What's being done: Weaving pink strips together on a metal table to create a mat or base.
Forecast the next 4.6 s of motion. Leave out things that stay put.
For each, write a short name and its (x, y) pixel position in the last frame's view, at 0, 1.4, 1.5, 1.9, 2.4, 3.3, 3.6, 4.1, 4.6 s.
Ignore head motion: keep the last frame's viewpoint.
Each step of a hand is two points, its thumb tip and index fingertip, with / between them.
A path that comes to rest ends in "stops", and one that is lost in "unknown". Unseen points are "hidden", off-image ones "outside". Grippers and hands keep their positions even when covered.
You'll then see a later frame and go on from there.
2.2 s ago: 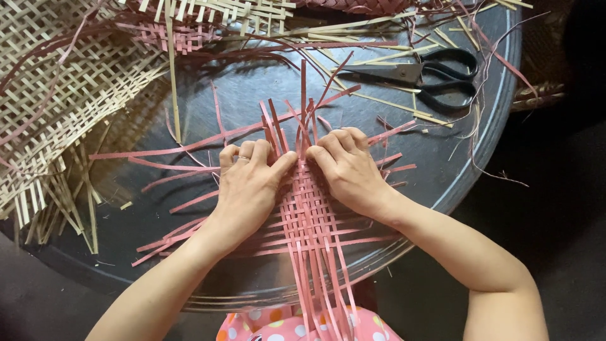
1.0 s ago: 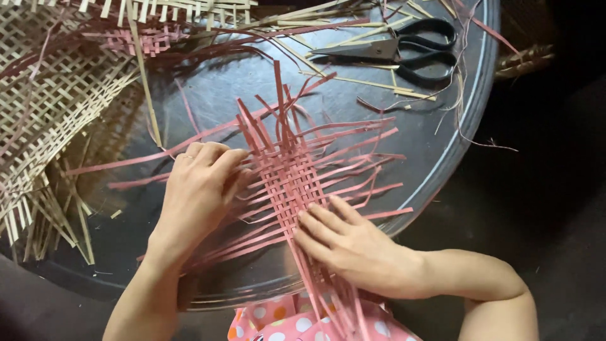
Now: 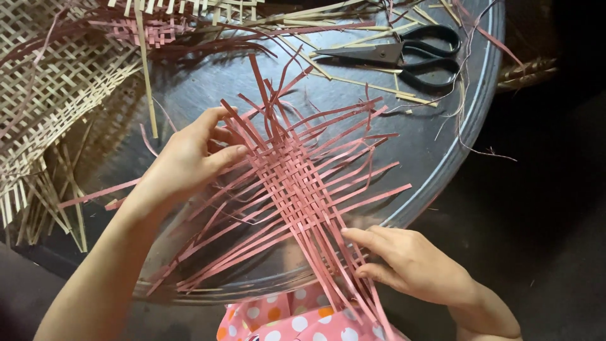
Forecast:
pink woven strip mat: (294, 185) (257, 178) (256, 177) (263, 174) (271, 171) stops
left hand: (244, 151)/(237, 117) (196, 237)/(190, 201) (196, 241)/(196, 211) (214, 232)/(220, 202) (224, 226)/(228, 194) (229, 227)/(230, 215) (231, 219)/(232, 207) (235, 217)/(235, 198) (237, 218)/(236, 200)
right hand: (356, 271)/(345, 235) (382, 131)/(363, 96) (345, 162)/(324, 135) (254, 180)/(237, 174) (243, 182)/(221, 168) (247, 179)/(228, 169) (245, 178)/(228, 170) (241, 181)/(228, 169) (236, 186)/(229, 177)

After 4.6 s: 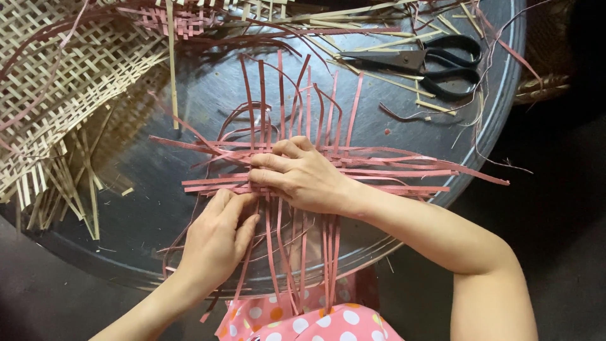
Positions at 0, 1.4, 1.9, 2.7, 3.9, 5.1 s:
left hand: (254, 217)/(254, 200) (249, 221)/(252, 197) (248, 218)/(249, 193) (251, 218)/(249, 196) (257, 218)/(257, 203) (249, 193)/(255, 186)
right hand: (258, 186)/(251, 176) (265, 179)/(261, 180) (267, 179)/(256, 170) (264, 168)/(252, 170) (264, 164)/(258, 170) (272, 148)/(246, 145)

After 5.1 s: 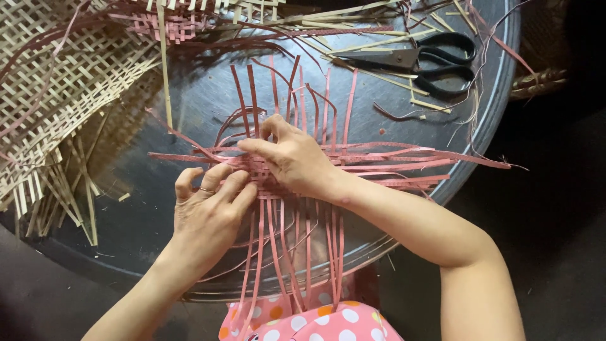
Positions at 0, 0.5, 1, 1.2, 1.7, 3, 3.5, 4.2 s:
loose curved dark pink strips: hidden hidden hidden hidden (203, 181) (204, 189) (195, 168) hidden
left hand: (245, 196)/(251, 188) (247, 193)/(252, 192) (249, 199)/(248, 207) (250, 198)/(249, 205) (248, 205)/(250, 209) (224, 126)/(223, 120) (222, 96)/(223, 100) (209, 54)/(203, 45)
right hand: (267, 150)/(241, 148) (263, 153)/(243, 145) (260, 177)/(252, 152) (260, 175)/(253, 152) (269, 192)/(252, 171) (252, 211)/(251, 180) (254, 211)/(250, 181) (256, 212)/(256, 180)

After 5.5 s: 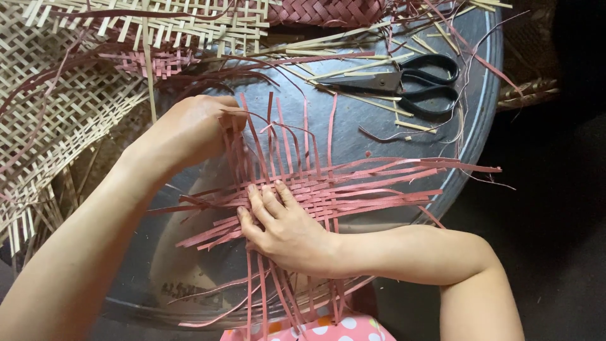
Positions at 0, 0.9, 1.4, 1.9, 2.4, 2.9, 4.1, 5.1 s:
pink woven strip mat: (283, 203) (284, 200) (284, 199) (284, 199) (286, 199) (291, 200) (295, 200) (296, 201)
left hand: (223, 134)/(232, 133) (224, 132)/(246, 131) (168, 134)/(179, 143) (252, 213)/(270, 178) (246, 188)/(263, 174) (270, 204)/(269, 185) (270, 196)/(290, 177) (281, 220)/(275, 183)
right hand: (243, 239)/(241, 211) (249, 243)/(242, 210) (248, 242)/(246, 211) (250, 229)/(242, 217) (244, 234)/(244, 210) (314, 183)/(314, 171) (320, 180)/(324, 164) (321, 181)/(325, 166)

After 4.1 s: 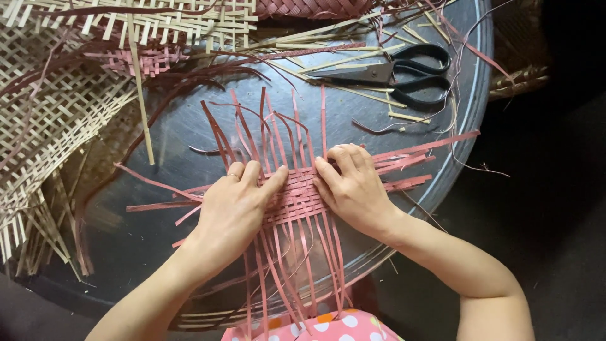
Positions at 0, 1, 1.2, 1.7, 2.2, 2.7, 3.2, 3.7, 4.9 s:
pink woven strip mat: (289, 197) (290, 198) (290, 197) (290, 197) (290, 198) (290, 197) (290, 197) (286, 199) (280, 206)
left hand: (263, 194)/(282, 174) (276, 218)/(268, 181) (275, 218)/(268, 183) (277, 218)/(268, 187) (270, 202)/(268, 186) (267, 200)/(265, 187) (271, 203)/(267, 186) (267, 207)/(265, 188) (249, 209)/(254, 169)
right hand: (314, 176)/(317, 159) (314, 177)/(317, 161) (314, 177)/(318, 161) (315, 177)/(318, 161) (315, 178)/(318, 161) (316, 178)/(318, 161) (313, 185)/(307, 165) (273, 194)/(275, 188) (261, 231)/(259, 185)

